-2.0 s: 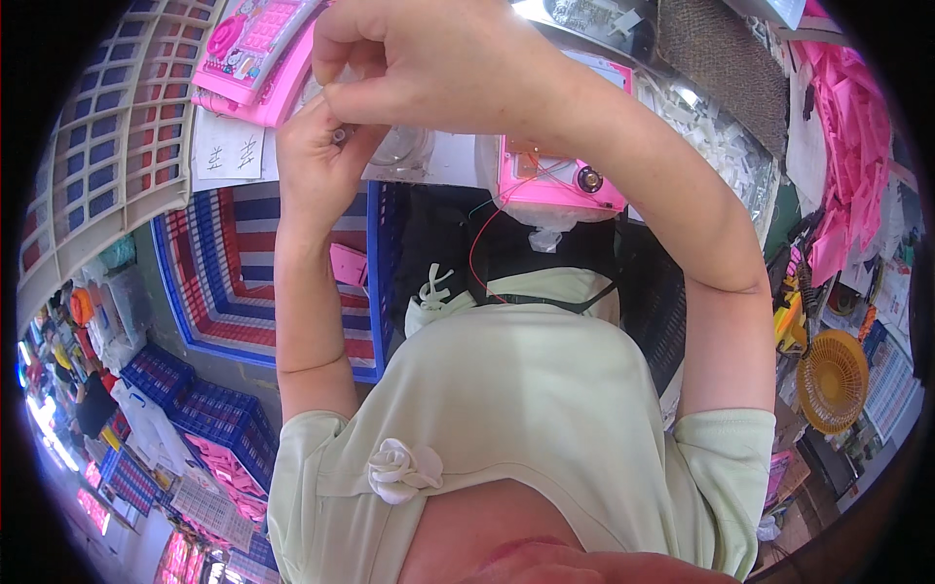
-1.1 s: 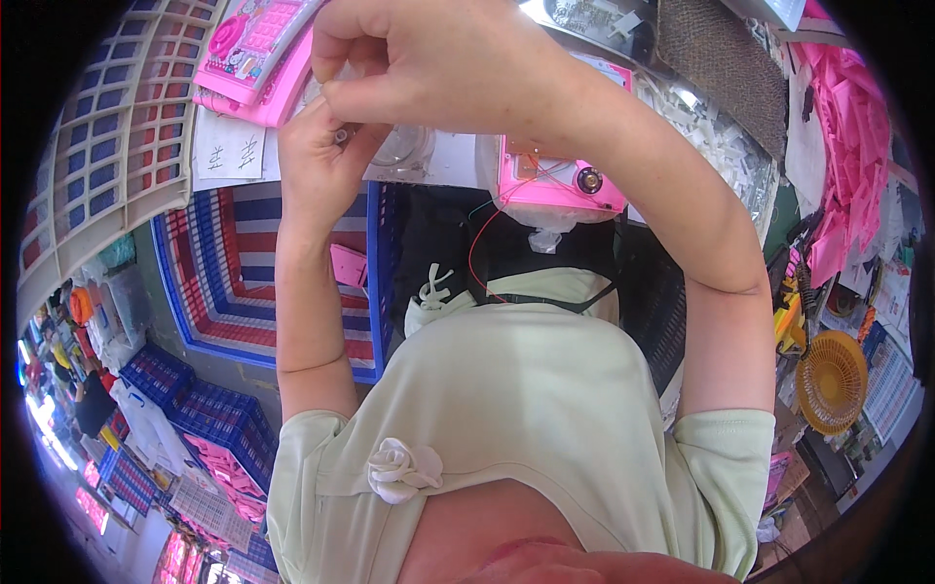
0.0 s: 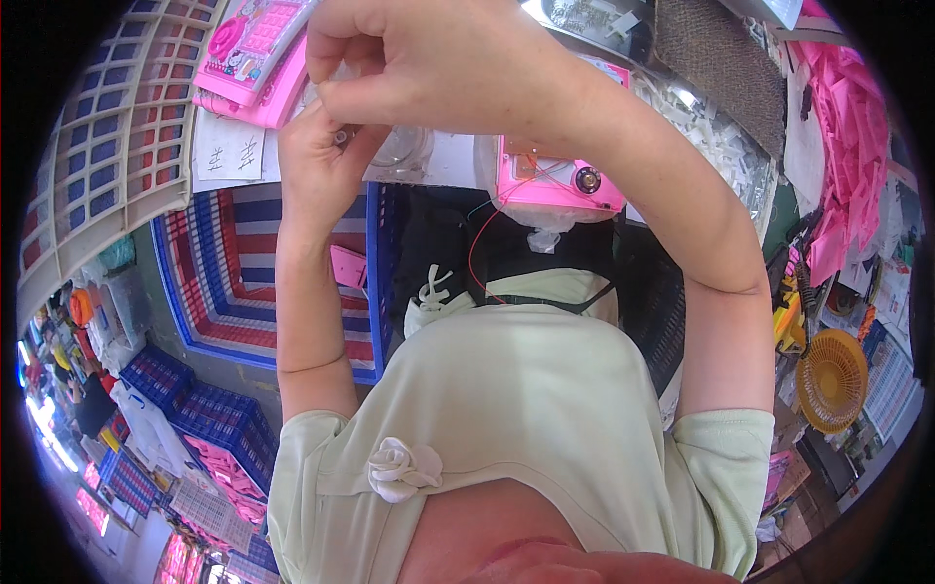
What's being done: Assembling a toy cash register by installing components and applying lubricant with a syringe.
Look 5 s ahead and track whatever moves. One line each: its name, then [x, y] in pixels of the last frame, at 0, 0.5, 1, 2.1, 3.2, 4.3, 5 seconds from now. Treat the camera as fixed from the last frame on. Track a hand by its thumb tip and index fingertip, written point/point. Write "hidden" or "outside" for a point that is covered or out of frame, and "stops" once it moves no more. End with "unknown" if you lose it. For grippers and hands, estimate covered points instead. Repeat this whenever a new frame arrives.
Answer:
clear syringe: [340, 136] [342, 136] [336, 140] [526, 53] [501, 181] hidden hidden
small clear lubricant jar: [403, 150] [403, 150] [403, 150] [403, 150] [403, 150] [392, 141] [384, 111]
left hand: [387, 118]/[379, 103] [386, 117]/[379, 105] [393, 136]/[378, 105] [360, 162]/[379, 136] [411, 204]/[438, 157] [420, 167]/[368, 114] [414, 125]/[369, 84]
right hand: [340, 89]/[338, 67] [342, 90]/[339, 67] [353, 78]/[353, 56] [673, 1]/outside [568, 196]/[540, 155] [702, 176]/[694, 135] unknown

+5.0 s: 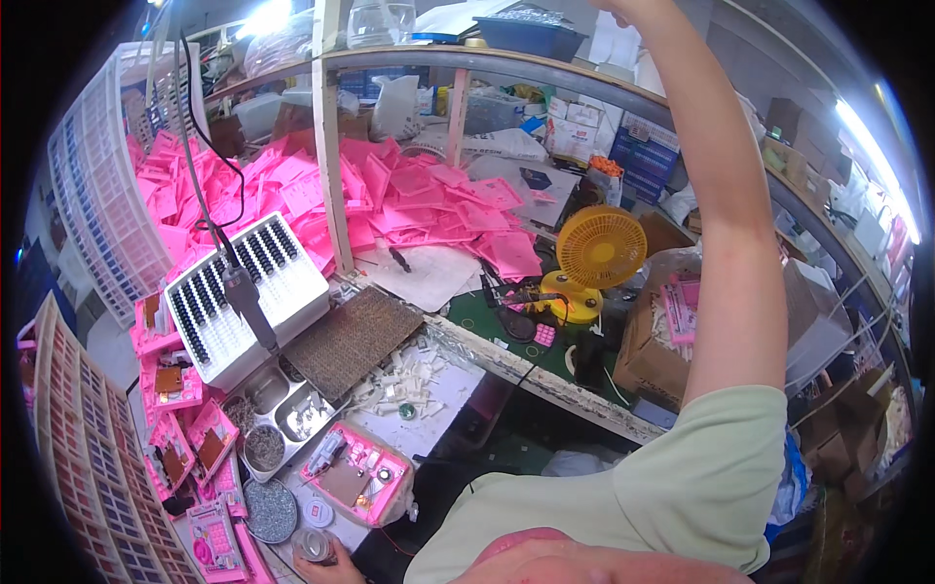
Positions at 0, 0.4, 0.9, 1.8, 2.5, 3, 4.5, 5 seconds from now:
small clear lubricant jar: [313, 546] [319, 547] [324, 540] [327, 550] [338, 487] [361, 439] hidden hidden
white jar lid with red label: [317, 511] [317, 511] [317, 511] [305, 543] [316, 474] [358, 417] hidden hidden
left hand: [331, 539]/[290, 539] [338, 543]/[295, 544] [343, 534]/[302, 537] [347, 540]/[299, 530] [361, 483]/[316, 462] [385, 440]/[345, 409] [360, 425]/[382, 424] [342, 454]/[406, 422]
right hand: [606, 5]/[605, 7] [602, 41]/[612, 46] [324, 462]/[313, 456] [326, 530]/[296, 551] [341, 489]/[303, 456] [377, 438]/[344, 411] [565, 2]/outside [415, 496]/[356, 453]

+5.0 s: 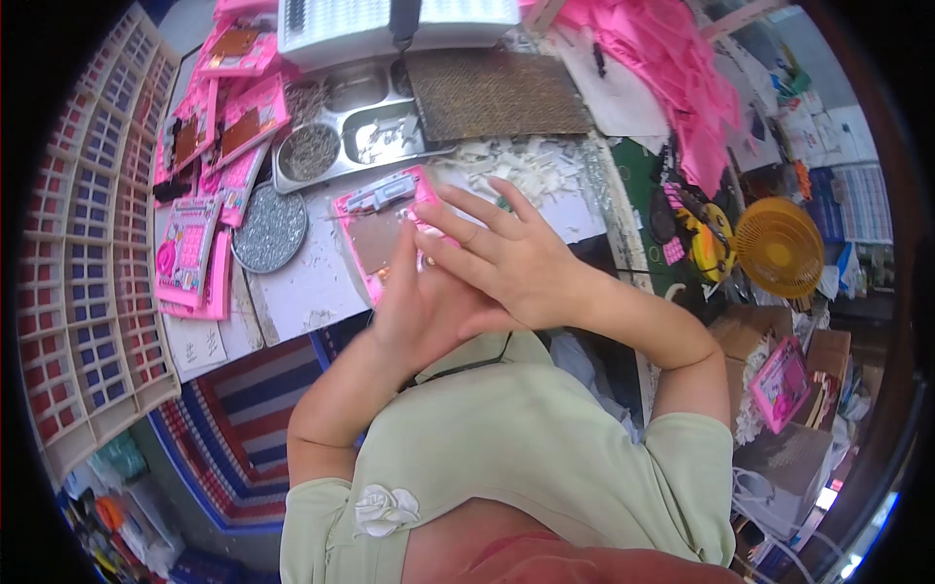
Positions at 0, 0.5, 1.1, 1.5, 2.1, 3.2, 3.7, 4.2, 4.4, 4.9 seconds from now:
small gray plastic piece with yellowish tip: hidden hidden hidden hidden hidden hidden hidden [507, 158] [517, 155] [516, 200]
left hand: [401, 219]/[505, 229] [366, 317]/[353, 317] [381, 336]/[380, 338] [393, 348]/[381, 340] [374, 328]/[372, 312] [379, 337]/[374, 314] [377, 327]/[374, 313] [419, 297]/[418, 286] [467, 245]/[466, 229] [517, 212]/[512, 189]
right hand: [459, 334]/[424, 235] [504, 271]/[499, 260] [412, 320]/[395, 307] [386, 314]/[383, 305] [535, 236]/[534, 223] [497, 213]/[491, 208] [528, 156]/[527, 149] [517, 165]/[518, 153] [526, 167]/[523, 153] [533, 209]/[538, 188]

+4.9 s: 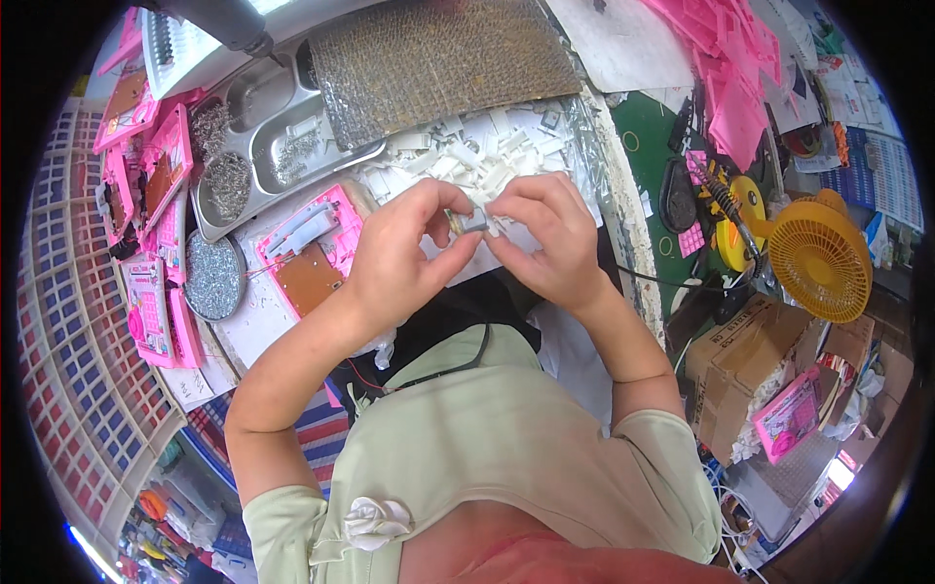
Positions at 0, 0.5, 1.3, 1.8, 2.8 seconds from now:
small gray plastic piece with yellowish tip: [467, 222] [484, 251] [476, 199] [490, 192] [495, 199]
left hand: [471, 236]/[462, 207] [461, 287]/[457, 241] [359, 311]/[352, 282] [292, 152]/[284, 145] [374, 141]/[374, 129]
right hand: [495, 229]/[494, 208] [502, 261]/[487, 231] [484, 213]/[473, 183] [493, 215]/[488, 179] [493, 222]/[490, 183]

